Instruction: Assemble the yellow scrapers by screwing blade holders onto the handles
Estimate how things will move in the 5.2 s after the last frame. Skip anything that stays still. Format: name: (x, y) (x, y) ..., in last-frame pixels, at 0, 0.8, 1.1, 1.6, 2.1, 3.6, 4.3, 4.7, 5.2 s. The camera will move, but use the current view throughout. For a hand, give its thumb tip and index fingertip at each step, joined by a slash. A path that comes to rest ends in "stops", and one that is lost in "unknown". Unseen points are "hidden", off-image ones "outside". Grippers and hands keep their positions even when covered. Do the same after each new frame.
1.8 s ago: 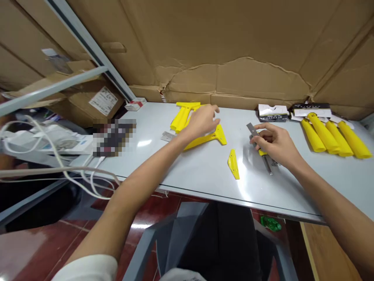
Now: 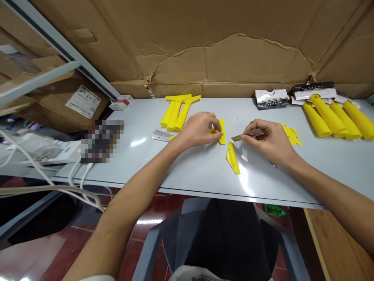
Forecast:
yellow scraper handle: (203, 135) (207, 130) (216, 129) (217, 132) (216, 135) (214, 159) (199, 141) (196, 140) (203, 143)
metal scraper blade: (243, 137) (245, 132) (246, 129) (247, 129) (248, 127) (239, 128) (214, 109) (215, 111) (221, 115)
left hand: (220, 133)/(219, 134) (227, 128)/(227, 131) (237, 132)/(236, 136) (241, 136)/(241, 138) (240, 136)/(241, 130) (241, 132)/(234, 132) (216, 104)/(211, 107) (220, 108)/(214, 108) (221, 111)/(218, 111)
right hand: (241, 136)/(245, 137) (238, 133)/(245, 132) (240, 130)/(242, 128) (238, 131)/(240, 133) (239, 130)/(242, 134) (239, 133)/(238, 131) (233, 159)/(231, 155) (241, 158)/(225, 153) (231, 166)/(232, 157)

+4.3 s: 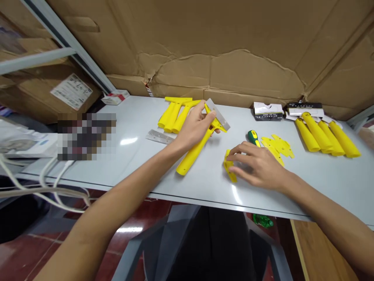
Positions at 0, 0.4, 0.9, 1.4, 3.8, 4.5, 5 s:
yellow scraper handle: (199, 145) (197, 144) (203, 147) (202, 150) (212, 158) (211, 154) (207, 152)
metal scraper blade: (218, 115) (219, 117) (225, 121) (227, 124) (242, 135) (239, 133) (233, 130)
yellow blade holder plate: (230, 166) (227, 160) (229, 166) (239, 150) (239, 159) (242, 160) (252, 133)
left hand: (221, 110)/(215, 112) (224, 114)/(218, 113) (225, 117)/(221, 117) (229, 120)/(225, 121) (247, 136)/(242, 143) (244, 129)/(237, 135) (232, 128)/(232, 133)
right hand: (232, 166)/(230, 162) (239, 165)/(224, 159) (229, 173)/(230, 163) (244, 153)/(230, 147) (238, 153)/(234, 153) (242, 141)/(242, 148) (251, 132)/(258, 115)

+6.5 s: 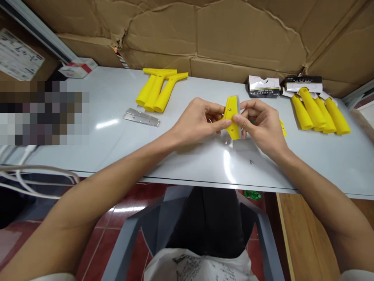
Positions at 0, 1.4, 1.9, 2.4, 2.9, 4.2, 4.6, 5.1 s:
yellow scraper handle: (207, 127) (204, 128) (207, 122) (212, 128) (214, 132) (210, 127) (198, 119) (201, 127)
metal scraper blade: (239, 117) (239, 105) (241, 110) (246, 121) (247, 131) (240, 121) (228, 108) (228, 118)
yellow blade holder plate: (232, 118) (232, 107) (234, 111) (238, 121) (239, 131) (233, 122) (221, 108) (222, 118)
left hand: (236, 124)/(231, 126) (241, 114)/(233, 116) (243, 117)/(235, 117) (241, 134)/(235, 127) (241, 139)/(230, 123) (234, 131)/(227, 116) (229, 118)/(221, 105) (226, 126)/(220, 114)
right hand: (231, 114)/(240, 110) (234, 126)/(231, 128) (235, 121)/(232, 124) (239, 119)/(240, 117) (237, 120)/(238, 127) (249, 102)/(239, 123) (247, 111)/(244, 113) (241, 120)/(236, 124)

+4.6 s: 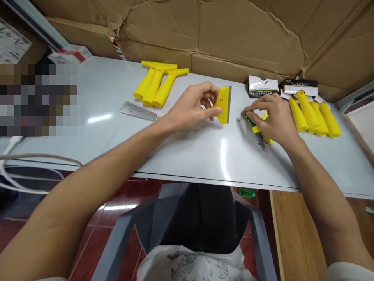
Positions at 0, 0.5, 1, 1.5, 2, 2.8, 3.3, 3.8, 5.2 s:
yellow scraper handle: (199, 115) (201, 123) (205, 140) (207, 132) (208, 124) (208, 127) (209, 126) (207, 127) (201, 121)
metal scraper blade: (230, 105) (229, 115) (233, 130) hidden hidden hidden (245, 112) (243, 114) hidden
yellow blade holder plate: (223, 105) (223, 115) (228, 128) (231, 124) (235, 115) (233, 121) (236, 116) (235, 118) (230, 120)
small metal screw: (238, 119) (236, 122) (227, 121) hidden hidden hidden hidden hidden hidden
left hand: (230, 115)/(222, 101) (226, 123)/(221, 111) (233, 133)/(228, 125) (234, 128)/(231, 121) (248, 124)/(232, 117) (236, 125)/(232, 118) (235, 122)/(233, 116) (232, 124)/(236, 118) (230, 118)/(228, 122)
right hand: (247, 109)/(244, 111) (241, 118)/(236, 122) (230, 121)/(228, 124) (232, 120)/(232, 116) (234, 119)/(239, 100) (234, 117)/(239, 113) (233, 119)/(248, 109) (233, 121)/(250, 105) (233, 120)/(237, 111)

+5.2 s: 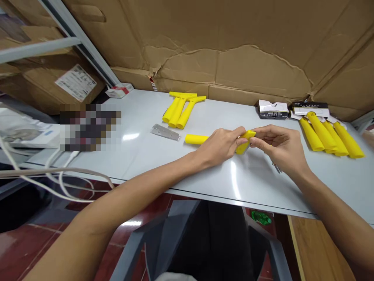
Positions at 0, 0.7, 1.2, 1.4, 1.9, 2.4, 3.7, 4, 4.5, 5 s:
yellow scraper handle: (218, 141) (218, 140) (225, 107) (229, 94) (219, 134) (218, 135) (219, 135) (219, 134) (219, 133) (222, 134)
metal scraper blade: hidden (249, 140) (259, 105) (256, 119) (248, 151) (246, 149) (247, 152) stops
yellow blade holder plate: (245, 141) (244, 139) (253, 105) (259, 101) (245, 150) (244, 149) (245, 152) (245, 151) (244, 149) (247, 152)
green and yellow screwdriver: (270, 146) (270, 146) (277, 134) (290, 130) (307, 129) (289, 121) (277, 124) (274, 125) (275, 123) (273, 125)
left hand: (244, 139)/(242, 142) (243, 137)/(236, 139) (252, 104)/(247, 106) (255, 103)/(248, 105) (242, 149)/(239, 149) (242, 151)/(238, 147) (240, 152)/(235, 149) (241, 152)/(234, 149) (242, 150)/(234, 148) (242, 151)/(237, 150)
right hand: (248, 142)/(251, 134) (266, 127)/(268, 132) (267, 131)/(263, 126) (275, 120)/(271, 118) (282, 114)/(284, 121) (282, 110)/(282, 117) (271, 116)/(274, 122) (271, 117)/(274, 122) (270, 118)/(274, 121) (289, 118)/(298, 94)

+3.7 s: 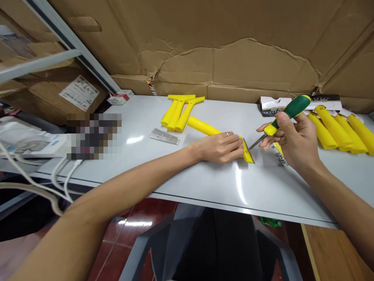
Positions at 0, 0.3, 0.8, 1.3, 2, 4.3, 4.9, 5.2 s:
green and yellow screwdriver: (279, 122) (276, 123) (278, 121) (279, 121) (277, 119) (275, 119) (303, 112) (276, 123)
right hand: (273, 113)/(277, 119) (273, 114)/(277, 119) (272, 115)/(277, 118) (294, 114)/(304, 86) (286, 122)/(312, 95) (282, 122)/(301, 85) (304, 102)/(336, 82) (282, 115)/(295, 91)

